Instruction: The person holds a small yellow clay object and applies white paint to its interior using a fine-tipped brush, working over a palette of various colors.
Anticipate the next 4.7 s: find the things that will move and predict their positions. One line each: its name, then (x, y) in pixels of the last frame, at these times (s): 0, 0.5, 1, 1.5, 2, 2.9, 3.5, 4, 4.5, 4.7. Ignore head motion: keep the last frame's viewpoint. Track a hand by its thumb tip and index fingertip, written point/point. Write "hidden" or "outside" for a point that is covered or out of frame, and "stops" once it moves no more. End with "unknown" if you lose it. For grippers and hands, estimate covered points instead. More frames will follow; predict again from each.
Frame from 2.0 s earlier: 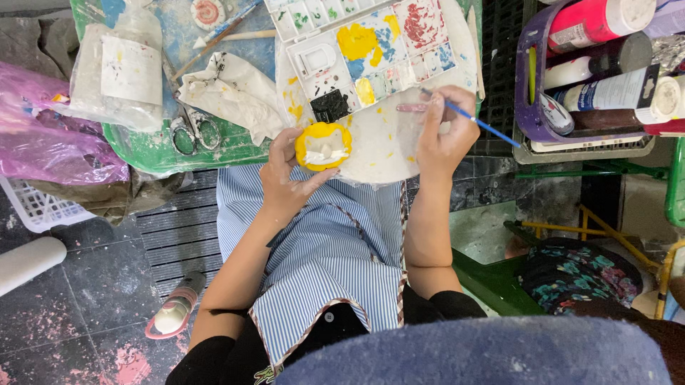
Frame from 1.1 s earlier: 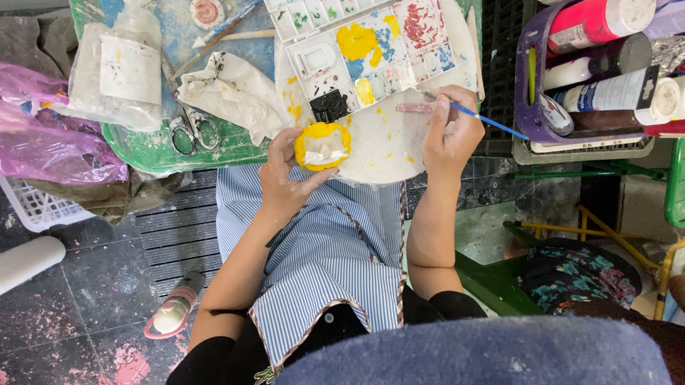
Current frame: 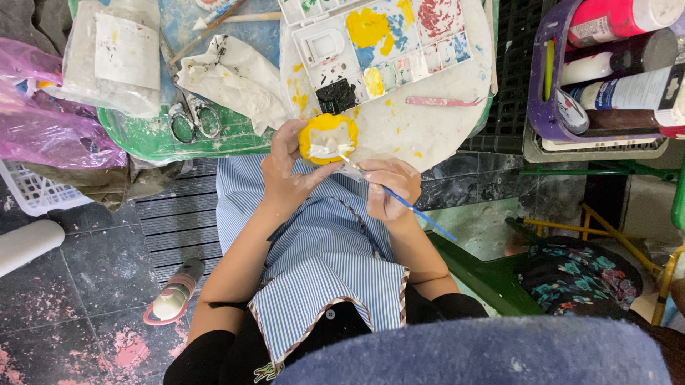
blue fine-tipped paintbrush: (398, 198) (494, 136) (422, 166) (425, 160) (418, 165) (416, 169) (422, 170) (422, 171) (418, 171) (446, 165)
right hand: (371, 178)/(375, 173) (458, 117)/(462, 116) (397, 159)/(395, 154) (396, 152)/(394, 147) (392, 157)/(391, 151) (387, 157)/(386, 152) (394, 158)/(392, 153) (396, 160)/(393, 155) (395, 160)/(393, 156) (430, 157)/(423, 153)

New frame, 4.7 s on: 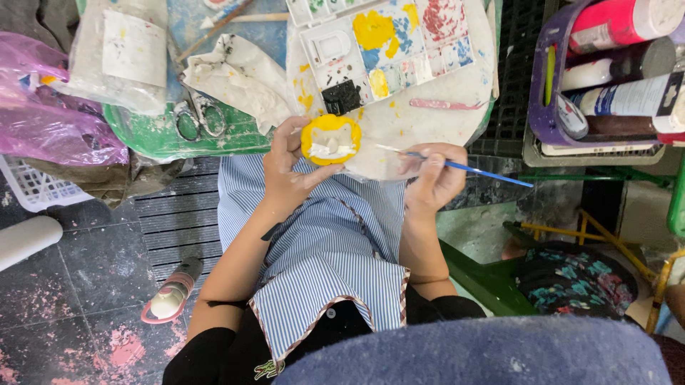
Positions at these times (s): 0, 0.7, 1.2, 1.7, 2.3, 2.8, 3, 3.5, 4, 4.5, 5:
small yellow and white clay piece: (331, 140) (205, 151) (179, 113) (172, 68) (249, 119) (363, 148) (359, 142) stops
blue fine-tipped paintbrush: (452, 165) (336, 155) (276, 140) (263, 131) (417, 126) (500, 95) (505, 101) (456, 168) (446, 183) stops
left hand: (340, 166)/(304, 120) (226, 175)/(178, 132) (185, 146)/(158, 90) (179, 101)/(150, 46) (273, 158)/(216, 96) (366, 177)/(345, 122) (363, 173)/(340, 118) (361, 171)/(336, 119) stops
right hand: (436, 156)/(429, 152) (312, 144)/(319, 135) (264, 137)/(259, 126) (252, 128)/(248, 120) (405, 122)/(412, 118) (483, 86)/(486, 85) (484, 92)/(484, 89) (445, 162)/(446, 157) (421, 174)/(428, 167) stops

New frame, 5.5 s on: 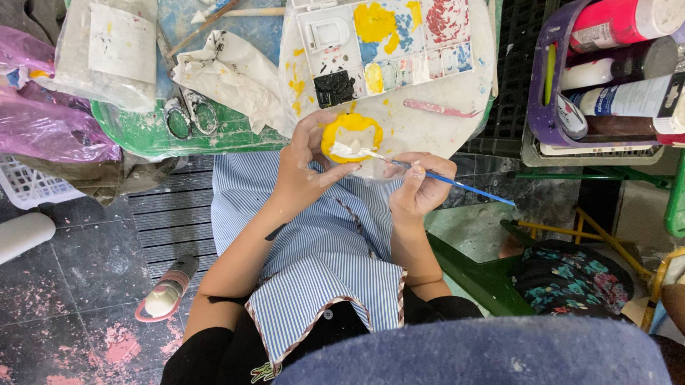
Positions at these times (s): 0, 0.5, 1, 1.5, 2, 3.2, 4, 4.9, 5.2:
small yellow and white clay piece: (352, 138) (352, 138) (352, 139) (352, 138) (352, 139) (351, 138) (351, 138) (346, 137) (322, 130)
left hand: (356, 167)/(329, 115) (356, 166)/(330, 117) (356, 166)/(328, 116) (356, 167)/(329, 117) (356, 167)/(329, 116) (356, 167)/(328, 117) (356, 167)/(327, 116) (351, 166)/(321, 114) (333, 159)/(296, 109)
right hand: (418, 167)/(424, 162) (417, 168)/(424, 162) (421, 166)/(427, 161) (420, 165)/(426, 160) (420, 166)/(425, 160) (423, 165)/(426, 160) (418, 168)/(422, 162) (433, 162)/(434, 155) (432, 161)/(434, 153)

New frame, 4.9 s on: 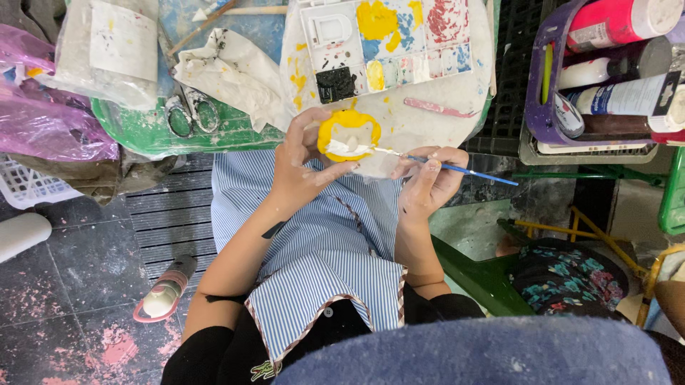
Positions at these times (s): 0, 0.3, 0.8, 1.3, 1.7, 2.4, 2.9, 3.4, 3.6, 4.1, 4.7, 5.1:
small yellow and white clay piece: (349, 136) (325, 129) (338, 142) (332, 139) (330, 137) stops
blue fine-tipped paintbrush: (441, 165) (441, 163) (472, 123) (467, 126) (471, 129) (472, 125) (489, 144) (413, 179) (410, 174) (410, 175) (400, 188) (390, 196)
left hand: (354, 165)/(324, 113) (336, 158)/(299, 107) (345, 172)/(314, 118) (339, 169)/(307, 116) (339, 167)/(304, 115) (338, 167)/(303, 115) (337, 164)/(302, 114) stops
right hand: (436, 161)/(437, 155) (435, 161)/(437, 152) (460, 111)/(468, 107) (455, 112)/(459, 108) (460, 117)/(465, 114) (461, 111)/(468, 112) (483, 127)/(485, 126) (403, 167)/(407, 164) (400, 165)/(404, 161) (403, 167)/(408, 163) (384, 182)/(399, 177) (372, 180)/(388, 184)

